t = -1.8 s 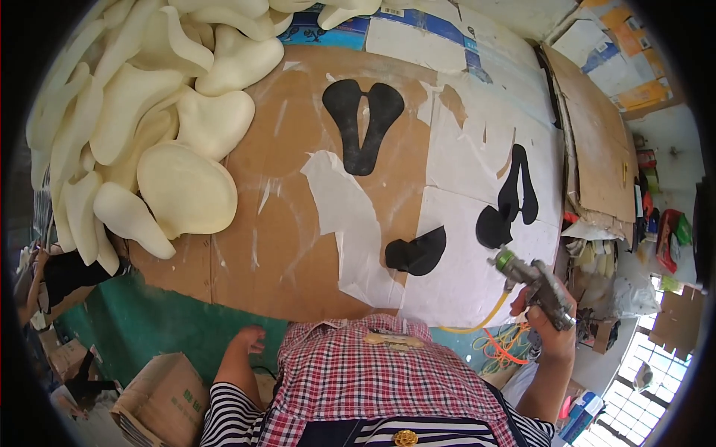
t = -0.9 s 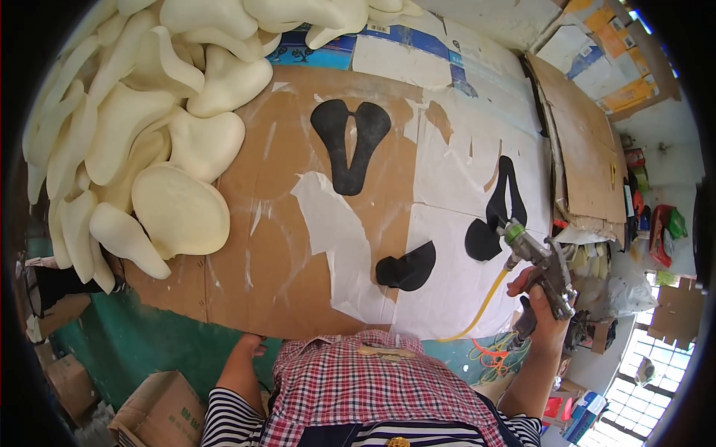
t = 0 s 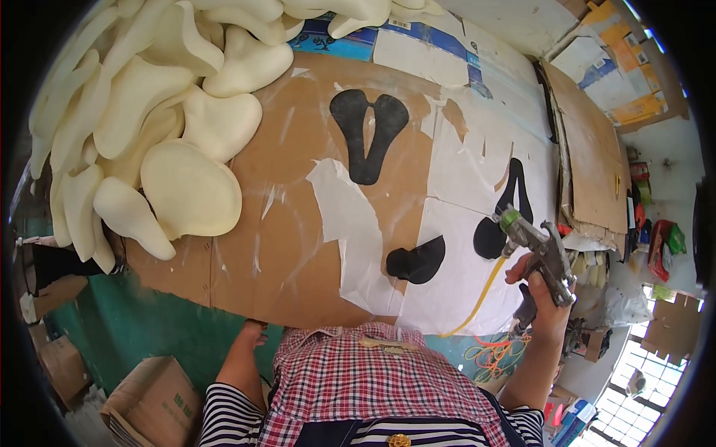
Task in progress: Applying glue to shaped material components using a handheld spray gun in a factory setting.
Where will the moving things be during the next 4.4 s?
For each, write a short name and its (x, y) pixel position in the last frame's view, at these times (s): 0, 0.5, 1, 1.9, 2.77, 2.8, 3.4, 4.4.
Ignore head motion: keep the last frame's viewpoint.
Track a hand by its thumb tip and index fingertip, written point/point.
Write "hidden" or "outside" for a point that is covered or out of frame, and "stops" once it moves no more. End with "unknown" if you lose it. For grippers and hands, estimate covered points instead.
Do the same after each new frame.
metal spray gun with green collar: (544, 248) (525, 271) (536, 292) (543, 294) (547, 282) (547, 280) (525, 285) (541, 332)
left hand: (264, 319)/(263, 321) (257, 317)/(259, 322) (259, 317)/(256, 317) (255, 304)/(258, 310) (254, 307)/(255, 313) (254, 307)/(255, 313) (250, 313)/(253, 317) (222, 317)/(225, 318)
right hand: (530, 277)/(531, 239) (519, 297)/(520, 252) (526, 316)/(529, 275) (532, 318)/(533, 282) (539, 305)/(541, 265) (536, 304)/(539, 263) (520, 310)/(524, 266) (523, 359)/(533, 317)

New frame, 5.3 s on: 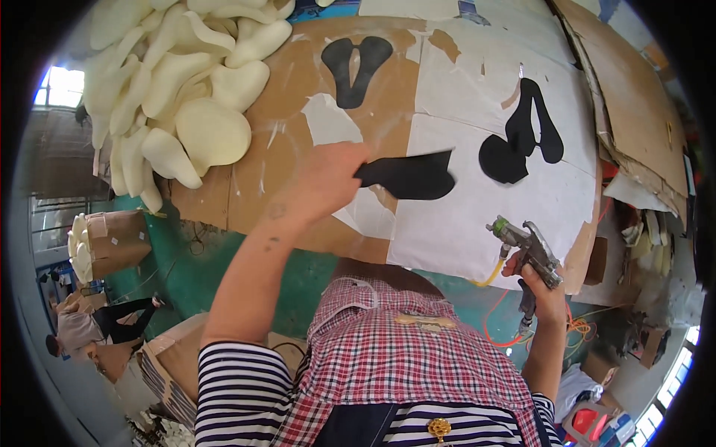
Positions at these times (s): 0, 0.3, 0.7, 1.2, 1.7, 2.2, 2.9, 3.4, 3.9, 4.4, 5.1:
metal spray gun with green collar: (530, 248) (502, 244) (422, 245) (350, 233) (363, 192) (373, 191) (335, 124) (336, 127) (337, 143) (355, 121) (367, 131)
black slotted saddle-shaped fabric piece: (409, 175) (286, 195) (255, 108) (262, 129) (277, 127) (301, 104) (301, 101) (295, 96) stops
left hand: (352, 177)/(361, 164) (276, 165)/(286, 162) (238, 100)/(238, 99) (255, 111)/(258, 110) (243, 96)/(250, 97) (272, 100)/(271, 103) (277, 125)/(273, 126) (317, 132)/(311, 112) (317, 132)/(312, 113) (328, 148)/(322, 127) (330, 152)/(325, 132)
right hand: (524, 266)/(518, 248) (493, 264)/(490, 236) (410, 264)/(416, 230) (340, 252)/(346, 222) (355, 209)/(359, 184) (366, 207)/(370, 183) (309, 161)/(345, 115) (322, 162)/(336, 118) (321, 168)/(346, 128) (333, 156)/(359, 116) (343, 159)/(378, 124)

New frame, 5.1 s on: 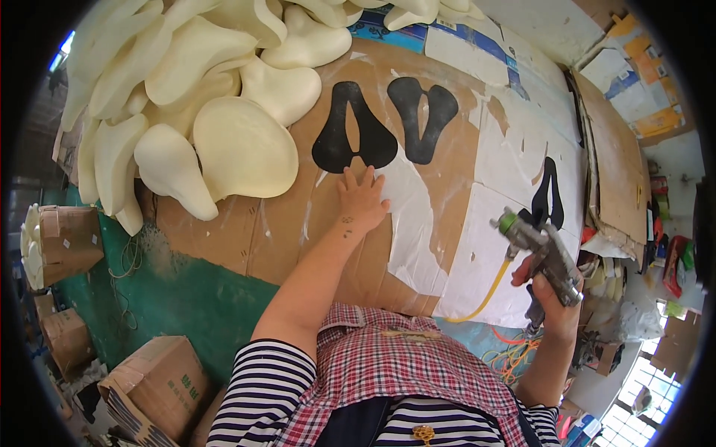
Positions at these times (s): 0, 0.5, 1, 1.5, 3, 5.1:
metal spray gun with green collar: (543, 251) (533, 250) (543, 254) (552, 259) (480, 266) (443, 245)
black slotted saddle-shaped fabric piece: (354, 129) (354, 129) (354, 129) (353, 126) (284, 151) (334, 266)
left hand: (385, 202)/(379, 177) (317, 258)/(316, 257) (344, 169)/(345, 160) (346, 175)/(348, 165) (265, 134)/(266, 131) (308, 261)/(305, 260)
right hand: (537, 277)/(536, 238) (517, 285)/(514, 239) (534, 279)/(532, 238) (542, 287)/(543, 247) (477, 285)/(472, 258) (351, 252)/(349, 250)

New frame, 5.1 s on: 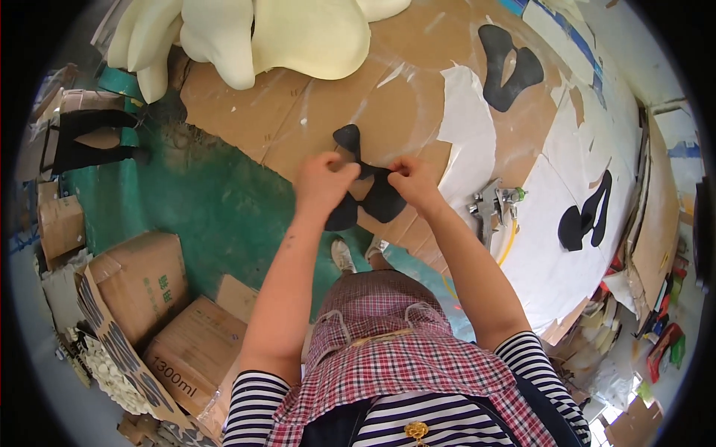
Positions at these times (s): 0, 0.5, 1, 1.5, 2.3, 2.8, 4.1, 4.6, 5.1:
metal spray gun with green collar: (490, 206) (490, 206) (490, 206) (482, 205) (519, 352) (555, 337) (561, 347) (548, 332) (558, 333)
black slotted saddle-shaped fabric piece: (362, 188) (356, 181) (360, 164) (346, 163) (370, 150) stops
left hand: (338, 169)/(335, 169) (333, 137)/(339, 134) (331, 95)/(321, 89) (311, 195)/(300, 187) (387, 207)/(387, 186) (392, 213)/(393, 186) (396, 236)/(396, 211) (321, 280)/(319, 274) (312, 227)/(313, 218)
right hand: (390, 176)/(388, 173) (397, 173)/(392, 167) (404, 194)/(407, 169) (478, 236)/(495, 204) (501, 375)/(526, 337) (526, 366)/(552, 324) (538, 375)/(558, 329) (525, 366)/(536, 316) (533, 365)/(550, 316)

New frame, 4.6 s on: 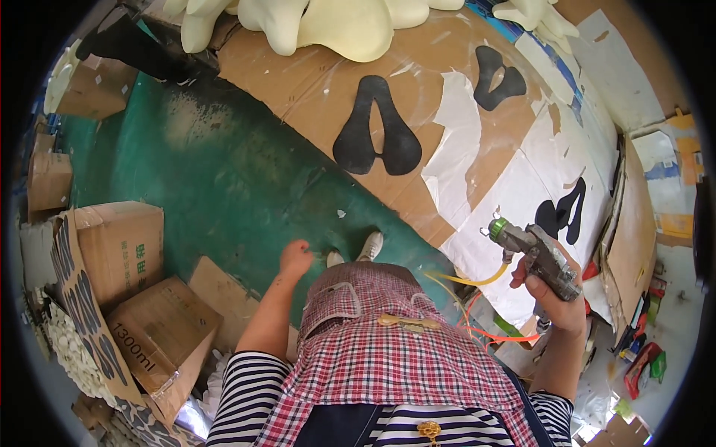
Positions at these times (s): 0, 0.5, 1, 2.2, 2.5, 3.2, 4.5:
metal spray gun with green collar: (539, 254) (549, 258) (539, 312) (555, 290) (545, 299) (541, 289) (529, 314)
left hand: (308, 252)/(306, 247) (313, 189)/(315, 181) (369, 159)/(377, 153) (360, 166)/(367, 160) (325, 182)/(326, 179) (295, 246)/(295, 243) (289, 243)/(291, 238)
right hand: (524, 285)/(526, 238) (531, 287)/(537, 242) (525, 331)/(536, 292) (544, 313)/(552, 271) (538, 321)/(546, 278) (533, 314)/(539, 269) (510, 332)/(528, 293)

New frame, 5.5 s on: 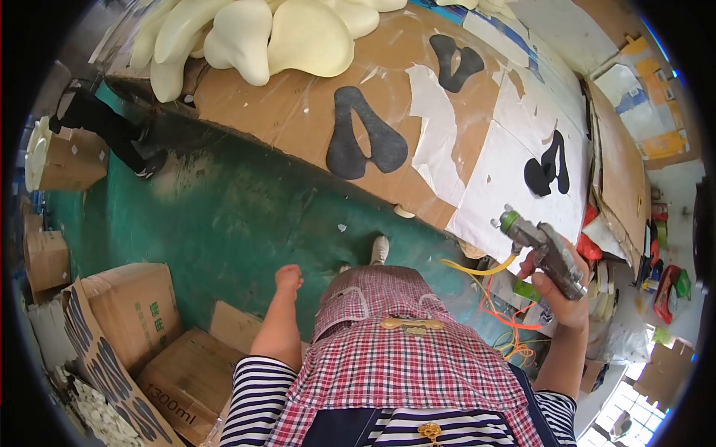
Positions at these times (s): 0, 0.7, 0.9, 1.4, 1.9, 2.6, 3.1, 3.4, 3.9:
metal spray gun with green collar: (547, 250) (526, 240) (530, 235) (560, 254) (557, 263) (562, 240) (558, 230) (561, 233) (603, 218)
black slotted saddle-shaped fabric piece: (555, 161) (555, 161) (555, 161) (555, 161) (546, 164) (579, 168) (508, 172) (494, 132) (507, 116)
left hand: (296, 269)/(298, 266) (291, 258)/(291, 256) (293, 213)/(293, 211) (532, 138)/(528, 139) (546, 131)/(545, 129) (577, 170)/(578, 168) (502, 140)/(501, 140) (491, 96)/(491, 95) (501, 150)/(505, 136)
right hand: (535, 275)/(539, 227) (514, 267)/(518, 225) (525, 253)/(524, 220) (556, 262)/(557, 248) (554, 268)/(555, 258) (559, 249)/(559, 234) (555, 240)/(554, 222) (557, 244)/(558, 225) (600, 231)/(602, 210)

